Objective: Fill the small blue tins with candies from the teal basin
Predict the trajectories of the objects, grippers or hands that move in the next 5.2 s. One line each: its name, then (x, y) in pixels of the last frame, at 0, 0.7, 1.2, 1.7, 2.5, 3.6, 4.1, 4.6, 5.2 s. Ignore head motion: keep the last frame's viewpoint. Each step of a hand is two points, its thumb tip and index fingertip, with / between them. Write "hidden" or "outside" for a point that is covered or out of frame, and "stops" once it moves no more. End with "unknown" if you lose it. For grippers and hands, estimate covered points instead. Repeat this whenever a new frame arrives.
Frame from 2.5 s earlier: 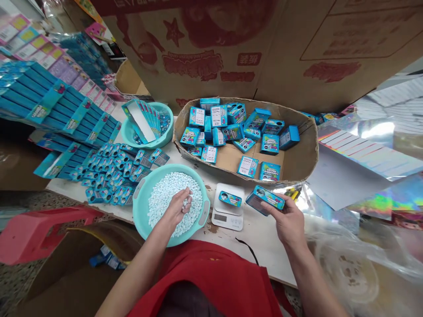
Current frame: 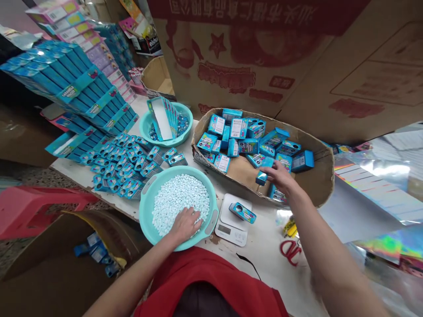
small blue candy tin: (264, 171) (216, 216) (196, 219) (188, 211) (187, 207) (188, 206) (194, 209) (191, 204) (189, 210)
left hand: (200, 218)/(198, 218) (168, 196)/(171, 197) (171, 193)/(172, 197) (169, 188)/(171, 194) (169, 186)/(174, 191) (171, 190)/(178, 192) (165, 195)/(169, 197) (190, 204)/(187, 206) (169, 193)/(170, 194)
right hand: (265, 167)/(265, 164) (225, 210)/(205, 192) (194, 206)/(196, 199) (182, 214)/(183, 206) (183, 212)/(184, 203) (185, 210)/(186, 201) (187, 210)/(191, 201) (187, 207)/(192, 198) (187, 213)/(184, 205)

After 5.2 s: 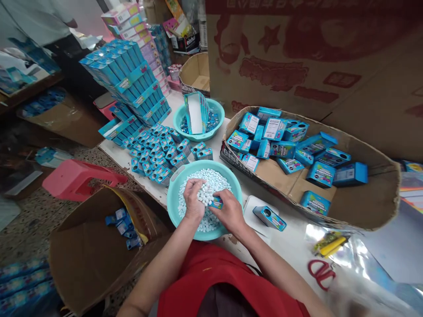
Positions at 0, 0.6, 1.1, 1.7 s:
left hand: (202, 181)/(201, 183) (203, 177)/(200, 175) (204, 172)/(205, 178) (198, 172)/(202, 184)

